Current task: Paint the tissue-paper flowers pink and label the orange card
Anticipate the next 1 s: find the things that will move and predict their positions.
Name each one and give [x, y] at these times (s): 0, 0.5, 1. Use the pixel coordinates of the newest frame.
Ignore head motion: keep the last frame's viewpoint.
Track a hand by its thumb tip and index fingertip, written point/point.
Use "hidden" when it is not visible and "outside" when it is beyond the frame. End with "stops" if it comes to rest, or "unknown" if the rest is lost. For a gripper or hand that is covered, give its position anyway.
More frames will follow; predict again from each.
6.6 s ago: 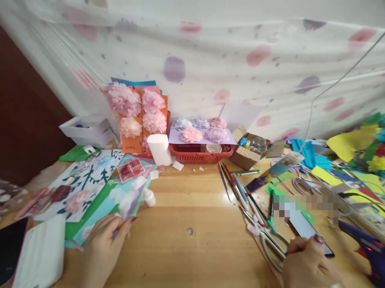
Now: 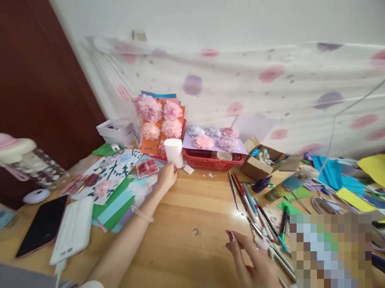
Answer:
left hand: [179, 171]/[176, 168] [111, 165]/[107, 162] [115, 168]/[111, 163]

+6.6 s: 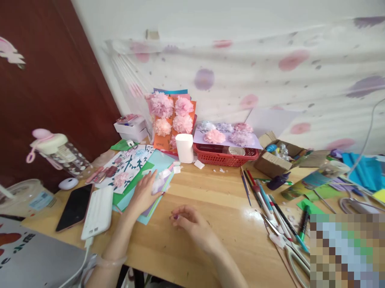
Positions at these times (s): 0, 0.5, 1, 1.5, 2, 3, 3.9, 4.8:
pile of white tissue squares: [159, 182] [163, 175] [154, 184] [154, 184] [154, 184] [154, 184] [148, 179] [153, 180]
small wad of white paper scraps: hidden hidden hidden hidden hidden [181, 214] [184, 213] [189, 218]
left hand: [161, 192]/[157, 171] [165, 181]/[163, 167] [157, 164]/[158, 162] [145, 194]/[148, 188] [144, 197]/[145, 195] [172, 216]/[176, 209] [141, 176]/[146, 174] [154, 181]/[152, 175]
right hand: [174, 219]/[175, 215] [179, 222]/[180, 227] [182, 220]/[182, 226] [185, 221]/[183, 227] [179, 222]/[177, 228] unknown

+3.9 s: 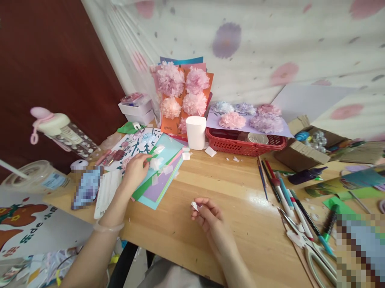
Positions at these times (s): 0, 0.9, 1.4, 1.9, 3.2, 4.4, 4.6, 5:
pile of white tissue squares: [156, 166] [161, 167] [152, 161] [159, 155] [160, 159] stops
white tissue square: [186, 156] [186, 156] [186, 156] [186, 156] [205, 155] hidden hidden hidden
small wad of white paper scraps: [195, 206] [200, 212] [197, 212] [203, 212] [224, 214] [257, 221] [257, 223] [267, 228]
left hand: [149, 162]/[154, 160] [162, 168]/[160, 161] [156, 156]/[153, 155] [158, 163]/[156, 157] [205, 152]/[203, 150] [243, 168]/[243, 161] [248, 175]/[250, 169] [237, 195]/[244, 192]
right hand: [198, 203]/[196, 203] [204, 209]/[200, 208] [202, 210]/[198, 209] [207, 209]/[203, 209] [227, 212]/[221, 207] [257, 228]/[256, 218] [258, 228]/[258, 221] [271, 229]/[265, 211]

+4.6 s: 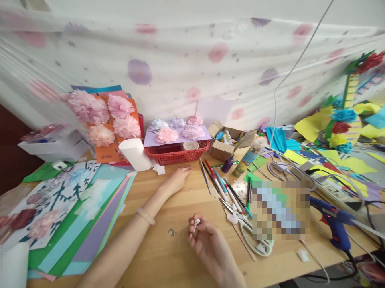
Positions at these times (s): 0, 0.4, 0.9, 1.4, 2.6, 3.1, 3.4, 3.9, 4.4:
small wad of white paper scraps: [196, 223] [206, 223] [207, 229] [205, 233] hidden hidden hidden hidden hidden
small white tissue scrap: [303, 255] [303, 255] [303, 255] [303, 255] [303, 255] [303, 255] [303, 255] [287, 241] [286, 238]
left hand: [193, 178]/[194, 172] [188, 200]/[193, 195] [196, 192]/[194, 192] [196, 195]/[198, 197] [223, 202]/[223, 203] [221, 203]/[221, 203] [225, 210]/[225, 208] [231, 213]/[229, 215] [231, 199]/[232, 205]
right hand: [196, 229]/[198, 220] [208, 222]/[204, 208] [207, 224]/[207, 215] [208, 216]/[205, 215] [236, 204]/[229, 205] [257, 246]/[251, 239] [263, 249]/[259, 252] [284, 241]/[283, 247] [293, 242]/[286, 231]

